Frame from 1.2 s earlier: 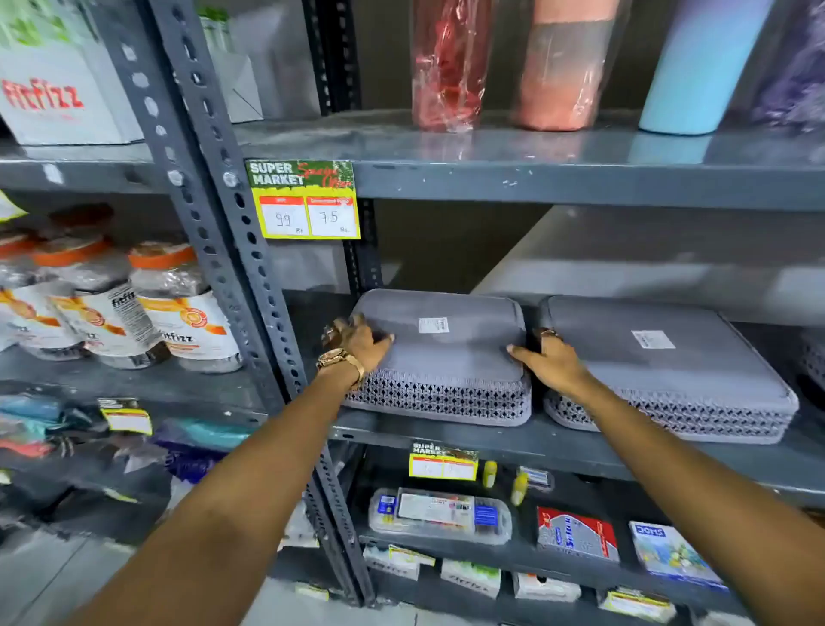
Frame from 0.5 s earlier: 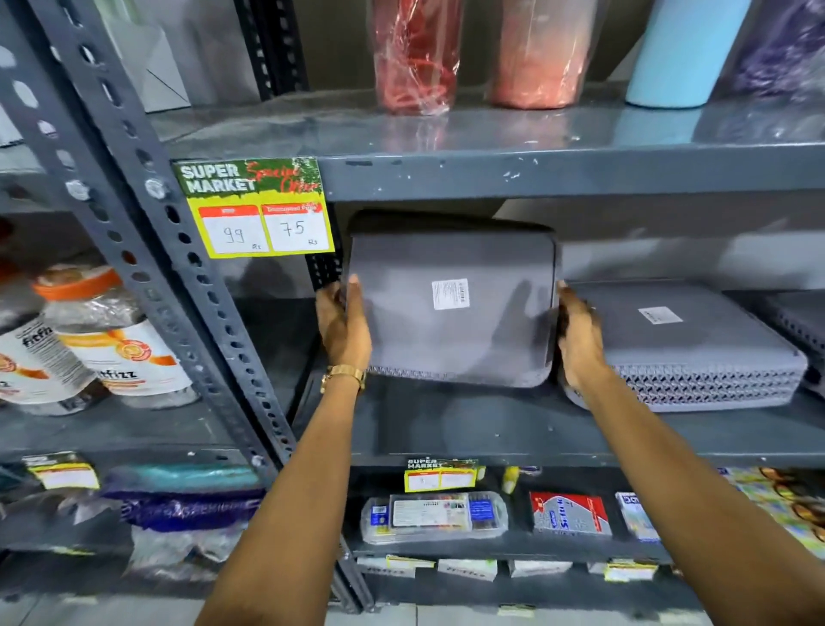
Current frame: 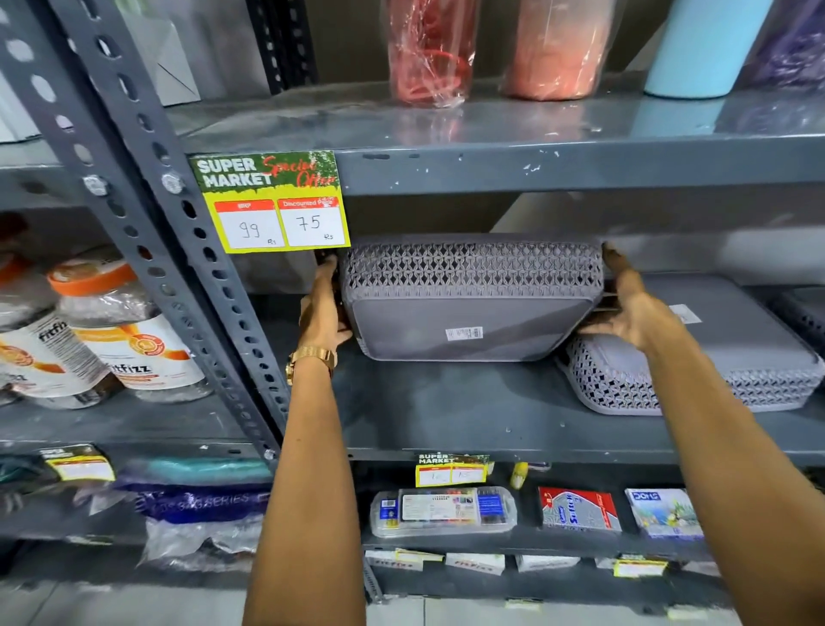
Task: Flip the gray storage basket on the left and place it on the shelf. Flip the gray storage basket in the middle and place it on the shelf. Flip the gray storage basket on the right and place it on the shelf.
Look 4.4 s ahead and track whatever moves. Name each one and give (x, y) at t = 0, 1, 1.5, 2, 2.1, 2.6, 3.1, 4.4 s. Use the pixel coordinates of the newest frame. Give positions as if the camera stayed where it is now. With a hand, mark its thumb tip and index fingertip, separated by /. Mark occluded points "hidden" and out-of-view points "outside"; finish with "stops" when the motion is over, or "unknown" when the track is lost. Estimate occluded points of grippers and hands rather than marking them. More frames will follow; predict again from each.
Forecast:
gray perforated storage basket: (469, 299) (446, 361) (389, 360) stops
gray perforated storage basket: (696, 342) (696, 342) (735, 332) (776, 324) (808, 290) (792, 348) (753, 347) (809, 352)
gray perforated storage basket: (806, 316) (806, 316) (806, 316) (806, 316) (806, 316) (806, 316) (806, 316) outside
left hand: (335, 252)/(344, 278) (379, 339)/(350, 305) (653, 326)/(629, 303) (633, 297)/(596, 299) (637, 277)/(609, 276) (644, 293)/(593, 323) (628, 364)/(593, 339) outside
right hand: (601, 245)/(583, 281) (561, 360)/(559, 347) (735, 297)/(734, 295) outside outside outside/(805, 320) (817, 326)/(810, 316) outside

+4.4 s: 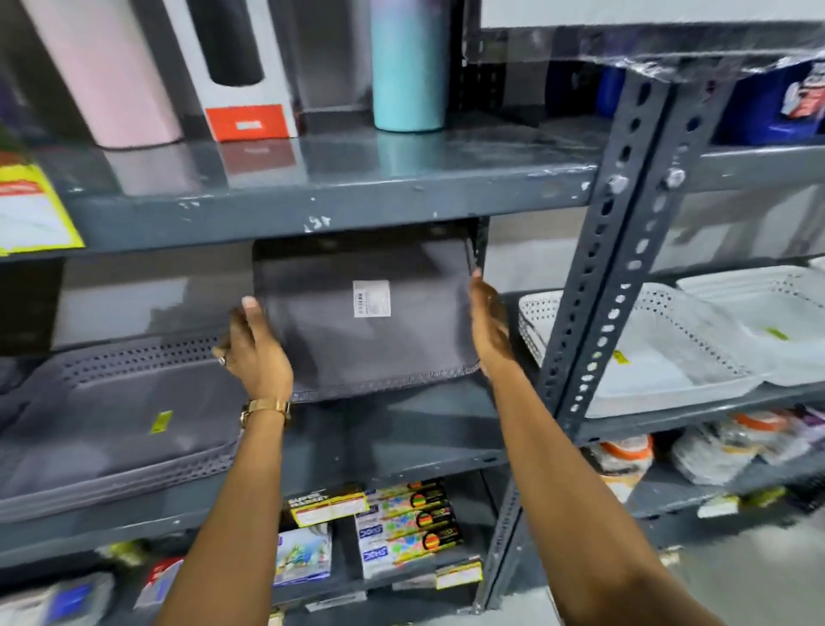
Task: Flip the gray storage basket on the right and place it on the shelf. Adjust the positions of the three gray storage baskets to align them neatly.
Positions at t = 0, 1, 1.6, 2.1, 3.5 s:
gray perforated storage basket: (122, 426) (122, 426) (103, 424) (122, 409) (93, 448)
gray perforated storage basket: (367, 310) (385, 371) (358, 376) (356, 371) (354, 405)
left hand: (239, 307)/(252, 305) (308, 397)/(287, 377) outside outside outside
right hand: (478, 271)/(471, 282) (463, 371)/(500, 349) (209, 384)/(286, 381) (263, 391)/(287, 393) (246, 424)/(274, 412)

